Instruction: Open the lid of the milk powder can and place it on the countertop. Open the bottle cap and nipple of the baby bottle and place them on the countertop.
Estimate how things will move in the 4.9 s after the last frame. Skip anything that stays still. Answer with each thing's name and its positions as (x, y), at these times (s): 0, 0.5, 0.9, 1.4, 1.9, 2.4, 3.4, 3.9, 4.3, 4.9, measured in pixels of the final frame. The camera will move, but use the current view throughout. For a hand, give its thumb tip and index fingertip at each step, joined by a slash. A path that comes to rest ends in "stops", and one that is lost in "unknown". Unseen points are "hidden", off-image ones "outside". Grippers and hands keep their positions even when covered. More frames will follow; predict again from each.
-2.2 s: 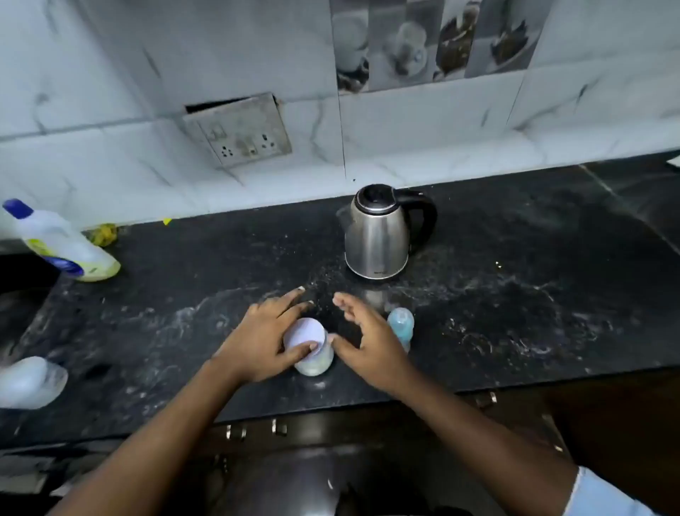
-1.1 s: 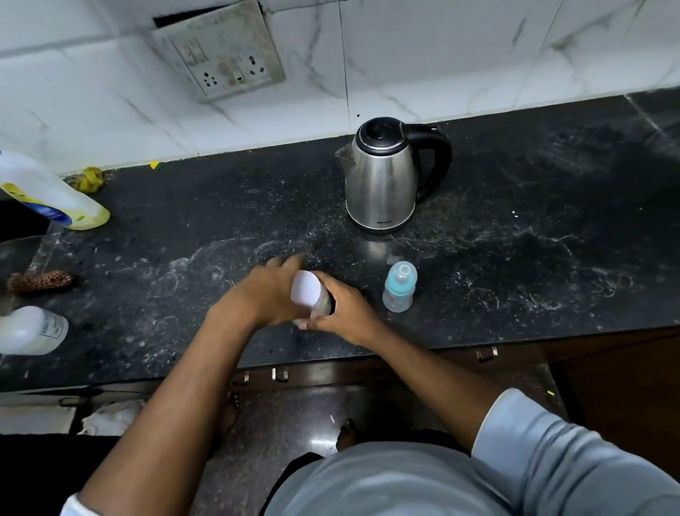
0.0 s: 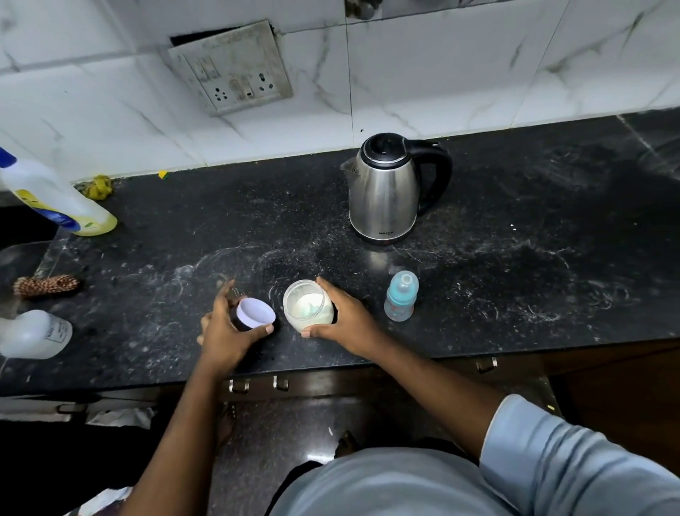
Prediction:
clear baby bottle: (399, 306) (399, 306) (399, 306) (392, 305) (406, 304) (406, 304) (402, 302) (402, 302) (401, 304) (426, 295)
clear bottle cap: (404, 283) (404, 283) (404, 283) (444, 267) (479, 252) (475, 262) stops
bottle nipple with blue ring: (402, 293) (402, 293) (402, 293) (393, 286) (406, 290) (406, 289) (409, 287) (407, 287) (408, 287) (416, 253)
left hand: (276, 331)/(234, 282) (266, 332)/(230, 284) (394, 308)/(368, 267) (409, 314)/(400, 301) (417, 313)/(407, 288) (419, 312)/(407, 286) (411, 310)/(408, 281) (407, 311)/(411, 282) (414, 312)/(404, 283) (416, 256)/(420, 236)
right hand: (308, 336)/(322, 280) (365, 297)/(359, 287) (412, 262)/(412, 248) (392, 287)/(403, 273) (468, 257)/(475, 239) (464, 270)/(478, 255) (398, 301)/(399, 273) (392, 297)/(402, 277) (400, 301)/(395, 276) (423, 301)/(398, 289)

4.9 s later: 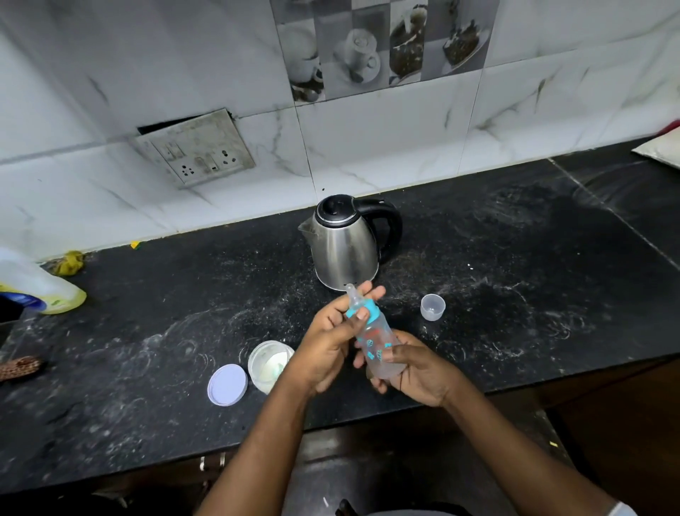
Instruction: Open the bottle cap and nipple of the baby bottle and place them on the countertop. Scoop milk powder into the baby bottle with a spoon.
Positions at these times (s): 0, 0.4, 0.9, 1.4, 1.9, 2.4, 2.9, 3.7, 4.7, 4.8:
clear milk powder jar: (272, 367) (272, 367) (272, 367) (272, 367) (272, 367) (272, 367) (272, 367) (276, 368) (284, 356) (285, 356)
clear baby bottle: (380, 348) (389, 341) (378, 337) (370, 340) (363, 348) (362, 346) stops
bottle nipple with blue ring: (362, 309) (375, 306) (367, 312) (363, 318) (325, 309) (390, 334) (452, 339) (436, 329) stops
small pale green scoop: (279, 369) (279, 369) (279, 369) (279, 369) (279, 369) (279, 369) (279, 369) (281, 368) (283, 354) (286, 356)
left hand: (365, 310)/(371, 289) (384, 315)/(367, 285) (398, 332)/(357, 276) (381, 331)/(371, 301) (332, 303)/(333, 302) (407, 339)/(404, 327) (382, 377)/(384, 369) (303, 387)/(254, 348) (307, 373)/(266, 332) (308, 374)/(267, 331)
right hand: (376, 354)/(356, 343) (374, 349)/(369, 337) (367, 345)/(374, 316) (357, 353)/(365, 322) (354, 369)/(361, 335) (404, 345)/(397, 317) (460, 341)/(460, 328) (306, 348)/(288, 349) (299, 343)/(293, 344) (301, 351)/(299, 353)

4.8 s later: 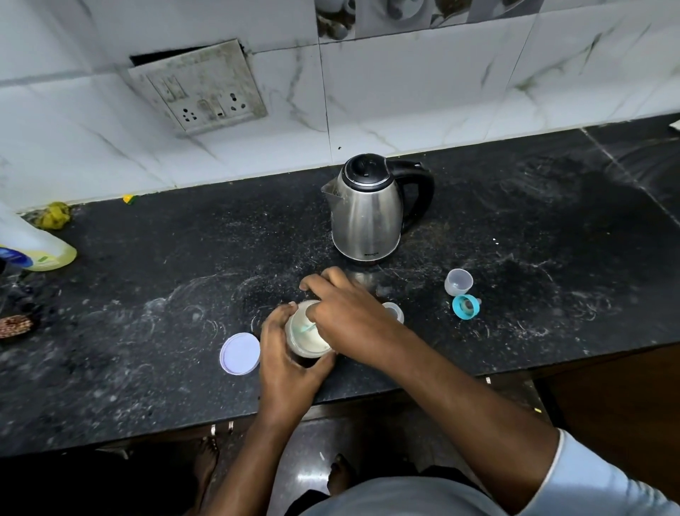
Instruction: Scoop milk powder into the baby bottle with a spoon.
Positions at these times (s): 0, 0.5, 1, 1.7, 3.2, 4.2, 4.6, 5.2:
clear milk powder jar: (310, 330) (314, 335) (315, 338) (310, 337) (295, 340) stops
small pale green scoop: (308, 329) (314, 340) (318, 345) (315, 326) (408, 295) (411, 297) stops
left hand: (337, 349)/(296, 303) (339, 354)/(302, 308) (343, 360)/(307, 315) (336, 357)/(293, 314) (410, 335)/(394, 310) (415, 325)/(396, 301) stops
right hand: (329, 325)/(326, 327) (335, 329)/(326, 330) (331, 336)/(325, 340) (332, 309)/(328, 316) (437, 298)/(429, 299) (438, 299)/(434, 295) stops

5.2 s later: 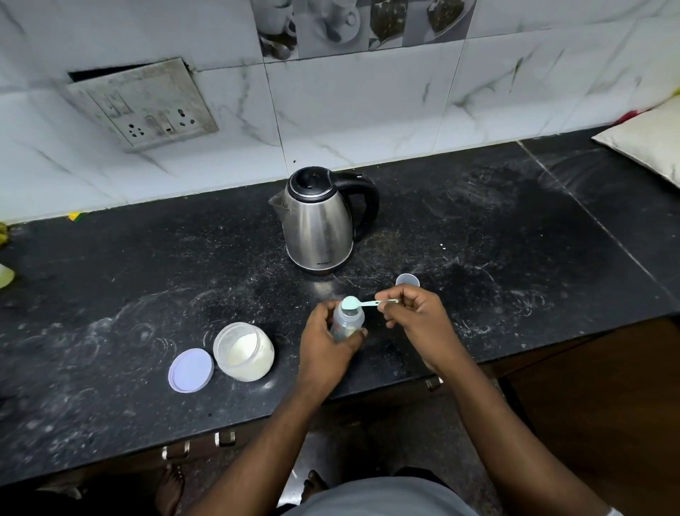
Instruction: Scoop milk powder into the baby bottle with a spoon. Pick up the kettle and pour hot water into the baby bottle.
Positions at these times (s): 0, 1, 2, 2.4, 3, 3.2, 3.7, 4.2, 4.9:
clear baby bottle: (347, 320) (348, 323) (346, 330) (346, 330) (346, 289) (358, 283) (373, 288) (382, 301) (379, 304)
small pale green scoop: (360, 303) (248, 329) (252, 346) stops
steel electric kettle: (318, 220) (318, 220) (316, 222) (326, 216) (421, 198) (440, 239) (467, 271) (478, 282) (482, 279)
left hand: (364, 332)/(346, 307) (335, 344)/(339, 339) (358, 343)/(346, 319) (359, 344)/(346, 317) (363, 303)/(343, 274) (374, 298)/(358, 264) (386, 306)/(374, 267) (398, 316)/(387, 275) (394, 320)/(383, 279)
right hand: (382, 306)/(378, 300) (258, 315)/(256, 317) (365, 158)/(357, 188) (378, 170)/(376, 183) (508, 120)/(503, 142) (531, 155)/(523, 182) (545, 174)/(548, 222) (540, 178)/(563, 225) (527, 179)/(573, 217)

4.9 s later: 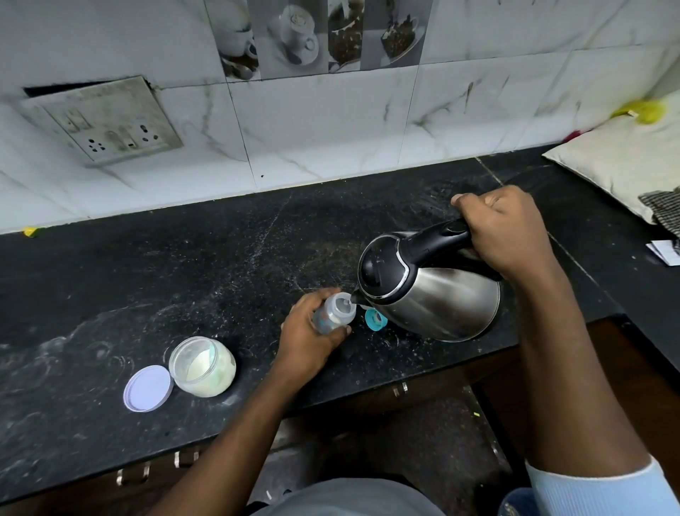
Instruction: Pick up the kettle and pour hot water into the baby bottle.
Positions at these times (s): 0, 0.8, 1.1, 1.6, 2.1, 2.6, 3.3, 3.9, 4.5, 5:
clear baby bottle: (334, 314) (331, 315) (330, 317) (328, 319) (326, 319) (327, 320) (330, 319) (323, 325) (307, 341) (305, 345)
steel electric kettle: (428, 287) (426, 286) (424, 287) (421, 288) (419, 288) (419, 292) (417, 297) (383, 260) (296, 228) (288, 225)
left hand: (350, 329)/(339, 289) (345, 331)/(334, 294) (344, 334)/(334, 297) (343, 335)/(332, 297) (342, 335)/(332, 298) (342, 338)/(333, 300) (346, 336)/(335, 297) (336, 344)/(324, 305) (321, 357)/(309, 326) (318, 357)/(306, 329)
right hand: (458, 194)/(496, 228) (454, 193)/(493, 226) (450, 194)/(489, 228) (448, 192)/(486, 227) (445, 195)/(482, 228) (447, 198)/(481, 232) (449, 202)/(482, 242) (452, 173)/(452, 191) (350, 179)/(346, 188) (337, 184)/(333, 189)

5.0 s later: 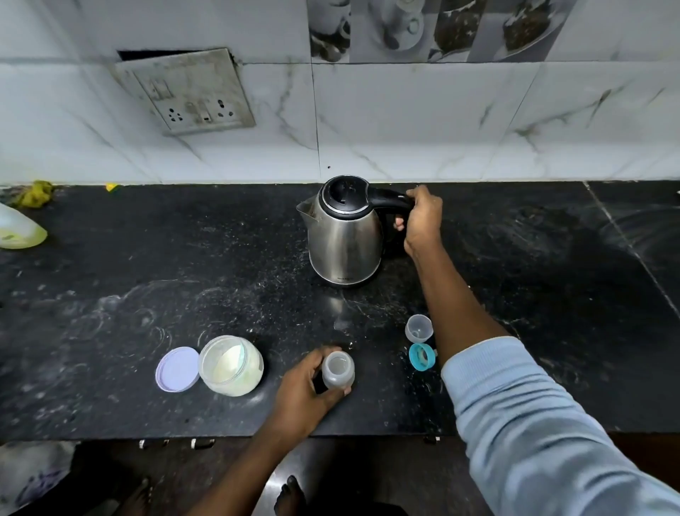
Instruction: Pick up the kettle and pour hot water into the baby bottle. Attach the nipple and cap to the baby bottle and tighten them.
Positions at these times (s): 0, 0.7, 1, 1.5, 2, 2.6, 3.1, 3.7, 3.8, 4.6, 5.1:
clear baby bottle: (338, 371) (338, 370) (341, 369) (354, 368) (359, 365) (367, 362) (371, 368) (376, 364) (377, 366) (383, 366) (388, 378)
bottle nipple with blue ring: (422, 356) (422, 356) (421, 356) (429, 362) (443, 346) (393, 342) (390, 351) (384, 316) (386, 314) (376, 314) (383, 327)
left hand: (349, 389)/(343, 355) (347, 391)/(341, 355) (352, 392)/(345, 354) (363, 392)/(359, 354) (371, 389)/(366, 348) (384, 384)/(377, 338) (387, 392)/(387, 345) (389, 377)/(380, 321) (391, 375)/(382, 321) (389, 342)/(370, 292) (389, 346)/(384, 294)
right hand: (410, 196)/(405, 203) (436, 243)/(434, 239) (435, 350)/(444, 357) (436, 361)/(440, 364) (464, 339)/(443, 334) (384, 366)/(394, 332) (382, 378)/(387, 338) (391, 377)/(398, 328) (384, 385)/(387, 332) (369, 382)/(394, 342) (405, 362)/(375, 348)

